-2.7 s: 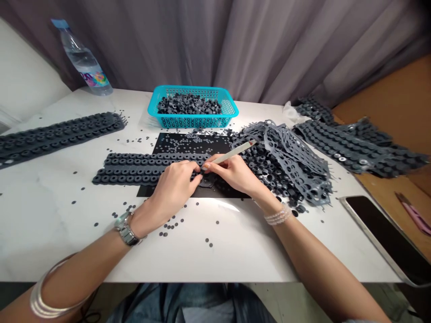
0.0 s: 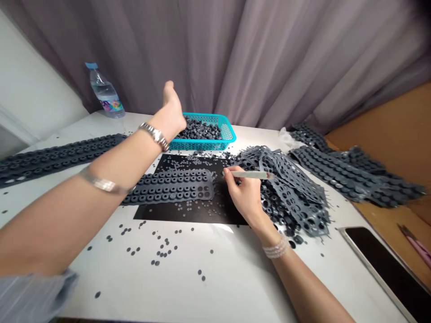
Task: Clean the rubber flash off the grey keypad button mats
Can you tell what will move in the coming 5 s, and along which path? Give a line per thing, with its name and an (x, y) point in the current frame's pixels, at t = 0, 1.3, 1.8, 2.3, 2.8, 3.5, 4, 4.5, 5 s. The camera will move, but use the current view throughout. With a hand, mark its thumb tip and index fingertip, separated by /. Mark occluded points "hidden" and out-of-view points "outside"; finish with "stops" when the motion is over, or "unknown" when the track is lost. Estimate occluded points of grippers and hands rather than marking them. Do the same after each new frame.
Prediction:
white pen-shaped trimming tool: (248, 175) (221, 182) (235, 174) (238, 175) (241, 174) (232, 171) (229, 171) (236, 171) (241, 172)
grey rubber keypad button mat: (167, 187) (156, 186) (160, 188) (163, 185) (163, 185) (160, 186) (160, 187) (166, 185) (164, 184)
left hand: (185, 89)/(192, 100) (194, 190)/(197, 197) (183, 171)/(181, 171) (185, 174)/(187, 172) (184, 174)/(186, 171) (195, 176)/(202, 172) (200, 183)/(204, 186) (183, 163)/(182, 162) (185, 164)/(187, 164)
right hand: (226, 169)/(223, 175) (204, 187)/(202, 199) (211, 176)/(210, 185) (217, 173)/(217, 182) (217, 171)/(217, 182) (209, 174)/(209, 188) (209, 176)/(207, 186) (214, 171)/(212, 185) (218, 169)/(215, 184)

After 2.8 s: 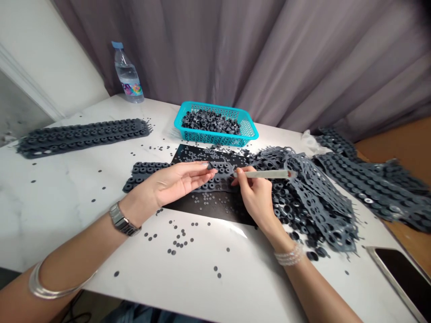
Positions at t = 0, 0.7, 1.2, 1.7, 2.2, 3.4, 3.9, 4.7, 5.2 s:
white pen-shaped trimming tool: (265, 174) (255, 170) (251, 170) (260, 170) (265, 172) (249, 175) (254, 173) (258, 169) (249, 170)
small dark grey rubber buttons: (209, 166) hidden hidden (205, 154) (205, 161) hidden (205, 161) (196, 172) (193, 171)
left hand: (205, 167)/(207, 164) (214, 170)/(221, 167) (217, 178)/(220, 181) (204, 155)/(204, 155) (206, 157)/(208, 156) (215, 187)/(217, 191) (207, 162)/(203, 163) (207, 162)/(210, 165) (217, 181)/(218, 178)
right hand: (239, 168)/(236, 180) (229, 170)/(226, 184) (228, 172)/(225, 183) (235, 168)/(230, 182) (240, 166)/(233, 181) (224, 177)/(222, 190) (230, 173)/(227, 185) (232, 169)/(228, 182) (227, 172)/(224, 183)

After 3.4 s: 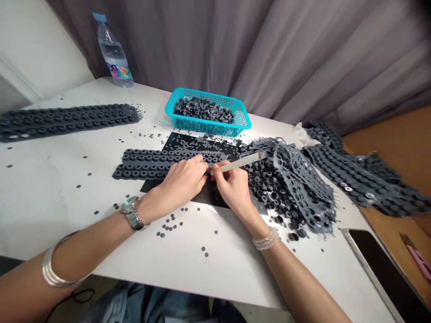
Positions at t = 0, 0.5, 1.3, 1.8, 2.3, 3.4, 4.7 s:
white pen-shaped trimming tool: (239, 162) (244, 161) (248, 157) (240, 158) (241, 157) (254, 158) (235, 161)
grey rubber keypad button mat: (168, 164) (176, 166) (175, 164) (171, 165) (180, 165) (178, 165) (176, 168)
small dark grey rubber buttons: hidden (196, 149) (187, 159) (183, 158) (180, 157) hidden hidden
left hand: (206, 175)/(207, 178) (197, 149)/(194, 150) (198, 150)/(201, 152) (208, 169)/(210, 167) (200, 149)/(197, 149) unknown
right hand: (215, 165)/(212, 178) (220, 161)/(217, 173) (223, 157)/(219, 170) (218, 160)/(215, 171) (219, 158)/(216, 169) (231, 154)/(225, 169) (213, 164)/(211, 177)

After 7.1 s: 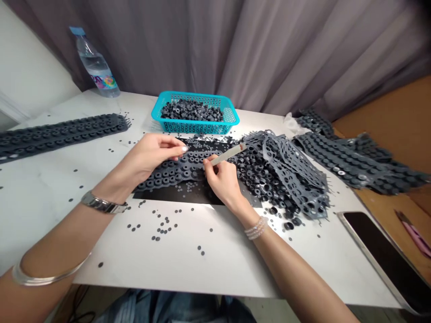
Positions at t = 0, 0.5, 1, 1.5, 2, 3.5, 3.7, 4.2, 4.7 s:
white pen-shaped trimming tool: (226, 155) (236, 153) (229, 155) (229, 155) (226, 155) (229, 156) (237, 156) (229, 164) (225, 164)
small dark grey rubber buttons: (185, 146) (167, 146) hidden hidden hidden (181, 145) (187, 149) (176, 160) (177, 159)
left hand: (189, 152)/(188, 152) (174, 142)/(170, 147) (194, 166)/(197, 166) (194, 168)/(198, 166) (195, 171)/(199, 169) (184, 149)/(182, 147) (186, 152)/(185, 149) (186, 152)/(186, 147) (186, 150)/(190, 140)
right hand: (206, 160)/(207, 171) (213, 156)/(212, 168) (207, 161)/(207, 173) (206, 159)/(206, 171) (205, 159)/(204, 171) (206, 157)/(204, 170) (214, 155)/(213, 166) (213, 159)/(214, 168) (213, 160)/(213, 169)

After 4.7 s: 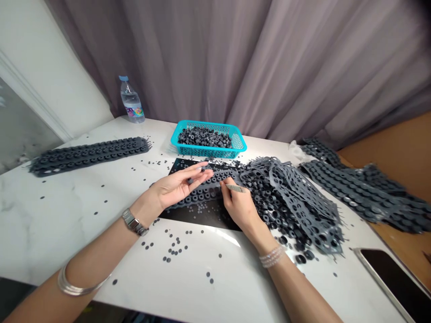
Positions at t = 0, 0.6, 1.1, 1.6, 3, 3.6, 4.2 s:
white pen-shaped trimming tool: (234, 188) (232, 187) (242, 190) (231, 208) (225, 212) (229, 215) (225, 215)
small dark grey rubber buttons: (191, 180) (201, 171) hidden hidden hidden hidden hidden
left hand: (199, 173)/(204, 164) (201, 177)/(205, 163) (204, 178)/(208, 168) (214, 194)/(218, 182) (215, 200)/(217, 185) (212, 202)/(216, 183) (213, 205)/(218, 186)
right hand: (223, 183)/(223, 192) (222, 183)/(222, 192) (226, 180)/(221, 179) (217, 188)/(211, 188) (217, 196)/(215, 200) (218, 198)/(213, 200) (219, 200)/(218, 206)

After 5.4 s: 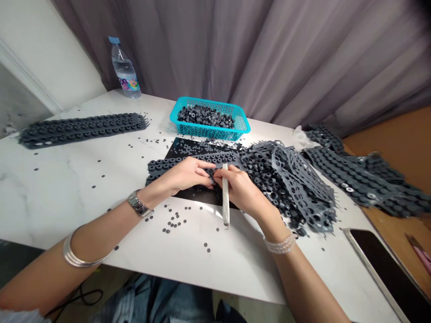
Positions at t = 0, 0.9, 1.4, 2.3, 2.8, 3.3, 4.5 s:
white pen-shaped trimming tool: (226, 195) (226, 191) (238, 179) (252, 171) (244, 172) (239, 171) (252, 154)
grey rubber keypad button mat: (191, 167) (191, 166) (200, 168) (189, 167) (188, 169) (188, 169) (193, 169)
left hand: (213, 184)/(217, 167) (213, 181)/(217, 165) (207, 156)/(208, 156) (207, 179)/(212, 175) (206, 176)/(211, 176) (207, 175)/(209, 179) (192, 153)/(194, 148)
right hand: (217, 180)/(214, 184) (223, 178)/(220, 181) (237, 159)/(240, 173) (224, 163)/(225, 168) (217, 170)/(218, 179) (216, 170)/(216, 179) (228, 152)/(226, 160)

